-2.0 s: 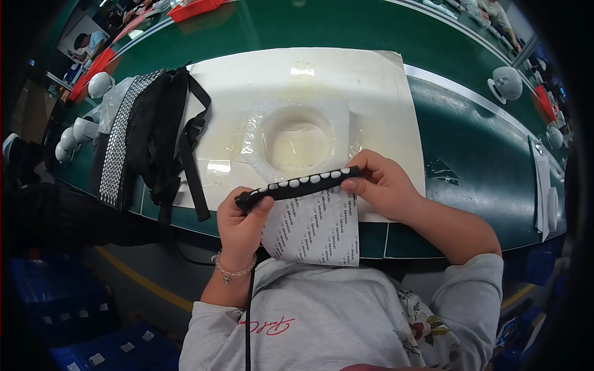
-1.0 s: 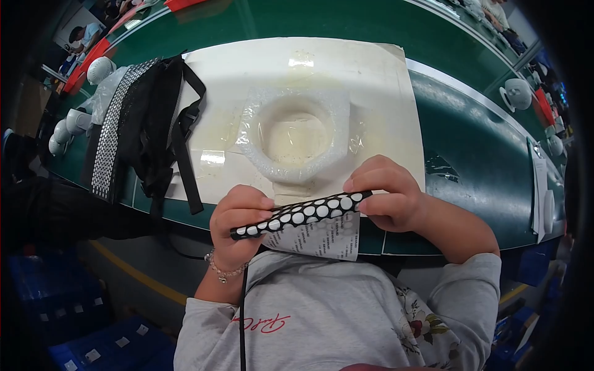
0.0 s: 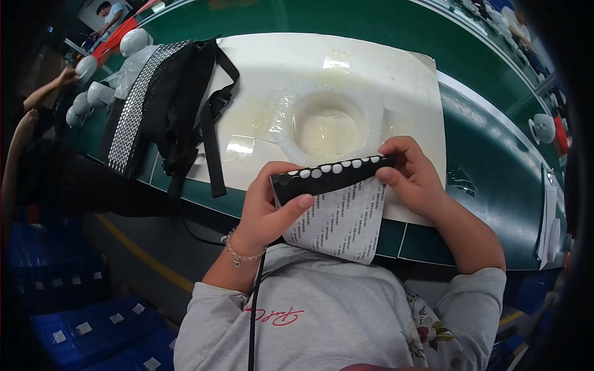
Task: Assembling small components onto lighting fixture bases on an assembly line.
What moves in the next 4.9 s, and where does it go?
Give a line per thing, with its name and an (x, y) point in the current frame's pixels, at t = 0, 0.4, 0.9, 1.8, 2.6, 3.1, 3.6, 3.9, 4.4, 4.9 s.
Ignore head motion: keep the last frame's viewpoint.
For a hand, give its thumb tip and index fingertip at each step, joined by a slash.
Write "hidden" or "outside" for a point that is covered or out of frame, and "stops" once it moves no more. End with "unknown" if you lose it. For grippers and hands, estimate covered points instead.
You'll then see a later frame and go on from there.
left hand: (307, 196)/(298, 169) (302, 187)/(297, 176) (301, 183)/(295, 183) (299, 183)/(294, 179) (290, 194)/(288, 190) (293, 198)/(289, 184) (306, 191)/(299, 186) (307, 197)/(297, 198) (303, 200)/(293, 204) (304, 195)/(298, 197)
right hand: (378, 177)/(379, 151) (378, 173)/(379, 151) (378, 173)/(376, 154) (373, 189)/(375, 154) (373, 190)/(375, 164) (374, 183)/(374, 169) (360, 200)/(364, 170) (363, 195)/(367, 179) (363, 193)/(366, 182) (362, 193)/(363, 175)

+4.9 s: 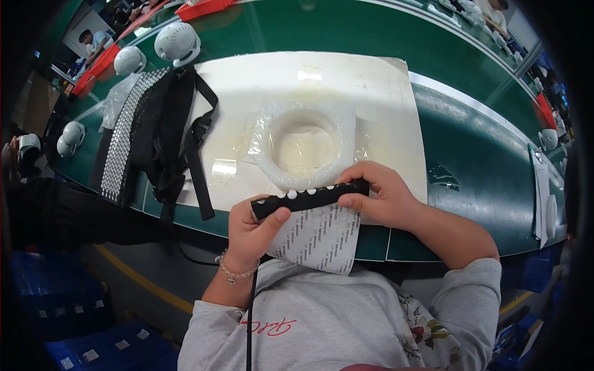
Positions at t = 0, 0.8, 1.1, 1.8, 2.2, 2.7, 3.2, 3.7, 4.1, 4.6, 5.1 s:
black adhesive pad sheet with white backing: (313, 221) (312, 223) (312, 222) (311, 222) (313, 223) (313, 223) (309, 222) (266, 211) (267, 212) (274, 224) (274, 227)
white round fixture with ring base: (177, 44) (177, 44) (177, 44) (177, 44) (177, 44) (177, 44) (177, 44) (177, 44) (282, 4) (284, 131) (295, 129)
left hand: (287, 211)/(282, 213) (281, 207)/(273, 207) (278, 206)/(273, 201) (275, 203)/(274, 196) (279, 205)/(277, 199) (280, 208)/(280, 201) (274, 210)/(268, 214) (237, 202)/(231, 208) (237, 205)/(231, 202) (236, 227)/(229, 223) (241, 226)/(235, 224)
right hand: (343, 202)/(343, 185) (342, 204)/(331, 178) (394, 109)/(397, 100) unknown

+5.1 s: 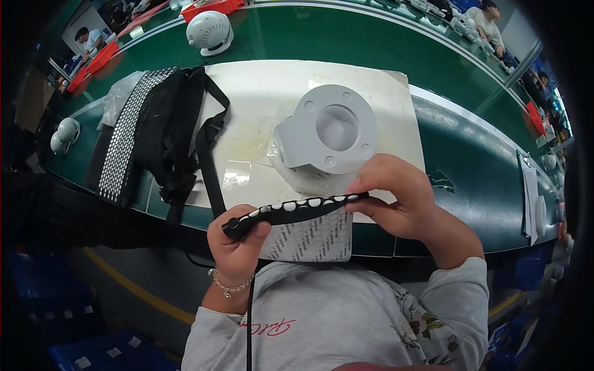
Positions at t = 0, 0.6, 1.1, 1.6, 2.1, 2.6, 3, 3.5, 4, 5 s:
black adhesive pad sheet with white backing: (302, 224) (299, 219) (297, 221) (314, 219) (311, 210) (342, 216) (342, 217) (341, 217) (336, 217) (346, 219)
small black round pad: hidden hidden hidden hidden (354, 195) (351, 101) hidden hidden hidden (350, 100)
small black round pad: hidden hidden hidden (343, 176) (345, 114) (343, 66) (331, 84) (315, 111) stops
small black round pad: hidden hidden (336, 192) (368, 208) (369, 105) (358, 30) (348, 44) (310, 79) (333, 167) (332, 167)
left hand: (267, 224)/(258, 223) (274, 219)/(267, 219) (280, 220)/(272, 223) (289, 218)/(287, 218) (287, 208)/(287, 209) (319, 210)/(312, 197) (317, 209)/(308, 198) (316, 208)/(311, 196) (314, 202)/(310, 191) (314, 206)/(314, 196)
right hand: (351, 209)/(353, 191) (339, 203)/(343, 190) (326, 218)/(337, 196) (336, 201)/(351, 201) (355, 218)/(367, 178) (359, 97)/(360, 31) (350, 96)/(348, 40) (335, 120)/(319, 86) (343, 165)/(340, 163) (365, 176)/(367, 171)

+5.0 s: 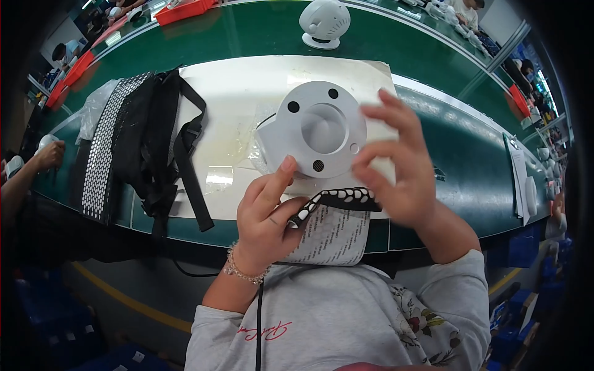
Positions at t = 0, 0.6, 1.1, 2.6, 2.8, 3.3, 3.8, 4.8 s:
black adhesive pad sheet with white backing: (336, 219) (333, 215) (336, 215) (335, 222) (336, 225) (331, 240) (340, 227) (334, 225)
white round fixture with ring base: (313, 131) (314, 127) (321, 123) (506, 100) stops
white round fixture with ring base: (325, 22) (325, 22) (325, 22) (331, 115) (314, 138) (316, 138) (318, 137) (311, 127)
small black round pad: hidden hidden hidden hidden hidden hidden (345, 166) (330, 170)
left hand: (301, 207)/(301, 198) (303, 205)/(292, 203) (303, 209)/(296, 202) (306, 212)/(299, 204) (308, 214)/(296, 208) (311, 220)/(306, 213) (313, 218)/(307, 213) (310, 210)/(298, 212)
right hand: (354, 174)/(356, 169) (361, 154)/(360, 148) (360, 142)/(344, 136) (371, 84)/(359, 80) (354, 131)/(359, 105) (335, 227)/(327, 208) (355, 177)/(361, 170) (351, 189)/(340, 165)

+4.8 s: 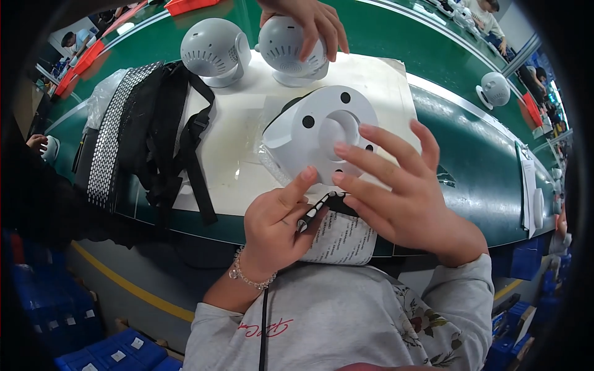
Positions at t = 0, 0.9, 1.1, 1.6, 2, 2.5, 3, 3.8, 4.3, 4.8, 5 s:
black adhesive pad sheet with white backing: (340, 227) (332, 225) (332, 225) (331, 228) (328, 229) (328, 229) (329, 230) (336, 221) (343, 217) (329, 223) (330, 223)
white round fixture with ring base: (320, 137) (433, 36) (516, 116) stops
white round fixture with ring base: (292, 49) (292, 49) (292, 49) (304, 46) (326, 105) (325, 135) (325, 135) (324, 139) (331, 136) (418, 44) (424, 40)
left hand: (316, 211)/(304, 212) (307, 220)/(293, 211) (306, 219)/(292, 210) (307, 216)/(294, 208) (304, 218)/(290, 209) (303, 220)/(293, 214) (304, 228)/(298, 217) (318, 212)/(306, 205) (316, 210)/(309, 199) (298, 222)/(284, 215) (300, 224)/(288, 216)
right hand: (359, 194)/(350, 169) (412, 59)/(409, 55) (362, 74)/(354, 69) (297, 69)/(309, 48) (382, 66)/(367, 77) (380, 137)/(381, 114) (340, 233)/(333, 199) (349, 178)/(350, 171) (363, 149)/(369, 111) (413, 48)/(410, 39) (409, 61)/(407, 58)

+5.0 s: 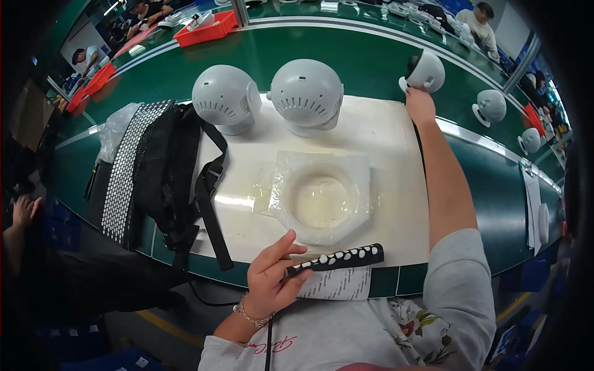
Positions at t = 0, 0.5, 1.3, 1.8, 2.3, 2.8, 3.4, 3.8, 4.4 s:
black adhesive pad sheet with white backing: (336, 268) (335, 268) (336, 273) (333, 283) (332, 281) (334, 283) (346, 285) (342, 291) (350, 281)
white round fixture with ring base: (423, 72) (449, 91) stops
white round fixture with ring base: (306, 96) (306, 87) (328, 192) (330, 204) stops
left hand: (308, 270)/(298, 264) (307, 267)/(297, 261) (305, 272)/(296, 265) (322, 277)/(314, 267) (329, 277)/(316, 268) (333, 286)/(312, 275) (337, 287)/(317, 283) (334, 282)/(312, 283) (338, 285)/(324, 273)
right hand: (410, 94)/(407, 90) (281, 145)/(290, 123) (371, 175)/(362, 173) (342, 282)/(341, 263) (343, 276)/(339, 275) (347, 288)/(348, 274) (341, 289)/(351, 275) (348, 307)/(338, 296) (365, 254)/(407, 210)

